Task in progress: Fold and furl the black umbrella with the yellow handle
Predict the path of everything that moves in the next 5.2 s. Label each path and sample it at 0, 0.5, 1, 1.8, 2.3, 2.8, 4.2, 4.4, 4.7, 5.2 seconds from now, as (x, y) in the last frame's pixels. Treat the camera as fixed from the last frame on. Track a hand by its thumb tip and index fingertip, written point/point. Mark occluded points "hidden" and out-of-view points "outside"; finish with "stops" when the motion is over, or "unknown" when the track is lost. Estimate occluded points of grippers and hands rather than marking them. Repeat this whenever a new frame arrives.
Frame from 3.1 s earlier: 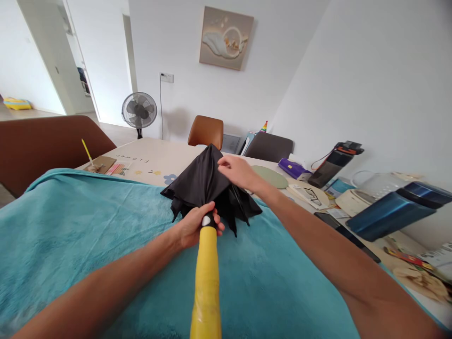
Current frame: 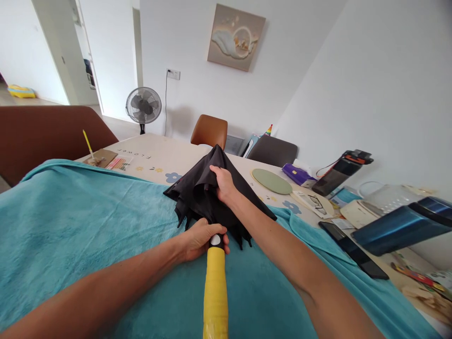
left hand: (229, 230)/(225, 239) (227, 227)/(225, 237) (224, 217)/(221, 225) (224, 216)/(223, 223) (226, 212)/(228, 219) (220, 218)/(216, 224) (221, 217)/(220, 225) (221, 216)/(224, 222) (223, 218)/(226, 225) (224, 221)/(224, 230)
right hand: (210, 165)/(212, 168) (182, 145)/(181, 147) (255, 188)/(254, 197) (211, 179)/(204, 184) (208, 187)/(210, 190) (198, 187)/(201, 189) (242, 210)/(234, 206) (233, 221)/(223, 220) (231, 228)/(222, 227) (245, 196)/(250, 203)

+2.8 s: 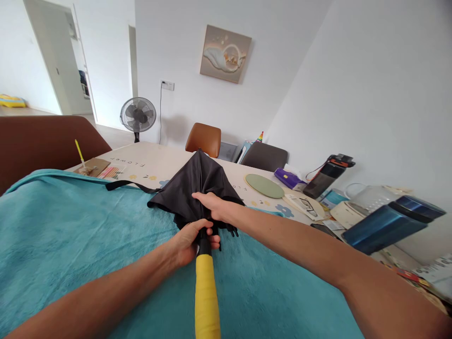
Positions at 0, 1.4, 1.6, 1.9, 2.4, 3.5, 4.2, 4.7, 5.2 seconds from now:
black umbrella with yellow handle: (201, 207) (204, 207) (205, 206) (206, 208) (205, 208) (199, 212) (197, 196) (197, 198) (199, 200)
left hand: (213, 223)/(209, 229) (214, 222)/(213, 231) (214, 221)/(217, 227) (216, 223)/(219, 230) (217, 226)/(217, 235) (212, 219)/(209, 224) (200, 205)/(198, 217) (201, 206)/(200, 219) (203, 209)/(204, 220)
right hand: (191, 193)/(195, 195) (233, 214)/(226, 210) (225, 226)/(216, 225) (224, 232)/(214, 232) (237, 200)/(242, 208) (158, 184)/(164, 182) (238, 191)/(237, 190) (223, 209)/(213, 218) (213, 211)/(211, 219)

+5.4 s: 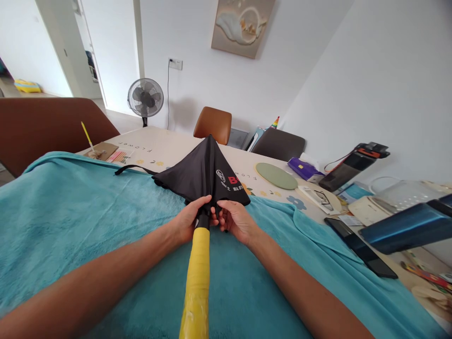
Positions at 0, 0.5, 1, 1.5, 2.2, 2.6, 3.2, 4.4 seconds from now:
right hand: (217, 202)/(217, 209) (213, 204)/(219, 210) (228, 191)/(227, 200) (240, 186)/(240, 186) (191, 146)/(194, 150) (200, 133)/(199, 142) (187, 154)/(184, 156) (194, 191)/(195, 191)

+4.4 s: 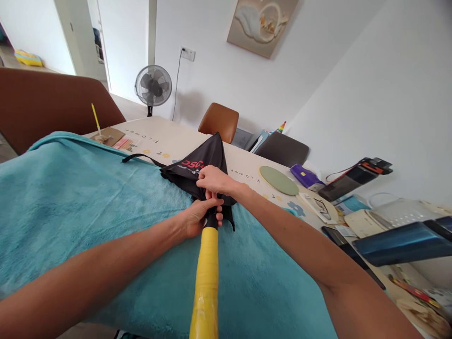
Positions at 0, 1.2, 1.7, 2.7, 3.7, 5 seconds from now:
black umbrella with yellow handle: (210, 193) (211, 179) (217, 180) (214, 183) (214, 178) (218, 192)
left hand: (224, 202)/(220, 202) (212, 189)/(210, 194) (218, 196)/(219, 201) (218, 199)/(225, 208) (216, 193)/(216, 200) (229, 210)/(231, 216)

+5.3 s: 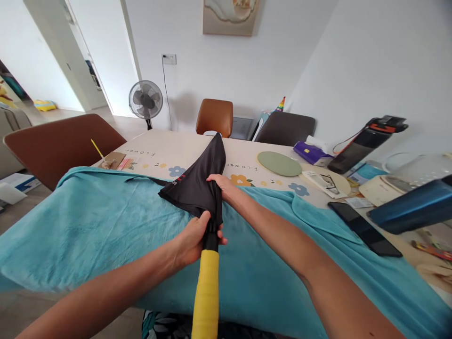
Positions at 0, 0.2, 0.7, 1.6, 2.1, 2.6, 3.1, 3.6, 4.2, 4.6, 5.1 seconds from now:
black umbrella with yellow handle: (210, 198) (206, 202) (207, 206) (223, 191) (221, 186) (220, 183) (219, 187) (218, 188) (220, 188) (207, 177) (215, 188)
left hand: (213, 213)/(219, 221) (206, 221)/(210, 226) (218, 224)/(213, 233) (226, 200)/(226, 209) (224, 197)/(225, 207) (224, 199)/(224, 205) (223, 198)/(225, 206) (229, 207)/(228, 208) (230, 211)/(225, 210) (209, 189)/(211, 187) (219, 205)/(219, 203)
right hand: (208, 180)/(209, 177) (206, 183)/(207, 179) (220, 176)/(219, 185) (259, 177)/(261, 182) (218, 159)/(219, 170) unknown

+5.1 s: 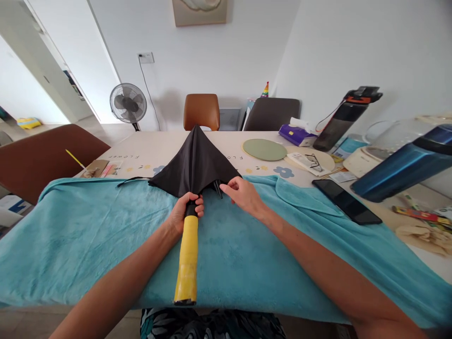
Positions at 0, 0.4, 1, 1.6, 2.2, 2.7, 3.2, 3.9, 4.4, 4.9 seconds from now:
black umbrella with yellow handle: (194, 182) (193, 181) (192, 182) (194, 183) (194, 183) (190, 184) (185, 186) (176, 176) (183, 177) (190, 178)
left hand: (198, 197)/(199, 195) (199, 196)/(199, 196) (197, 196)/(200, 199) (202, 200)/(202, 201) (201, 200)/(200, 200) (204, 196)/(200, 200) (195, 194)/(191, 195) (178, 184)/(182, 186) (189, 187)/(194, 192) (197, 195)/(197, 195)
right hand: (221, 185)/(225, 190) (216, 190)/(218, 194) (200, 191)/(201, 190) (205, 196)/(210, 200) (234, 174)/(236, 176) unknown

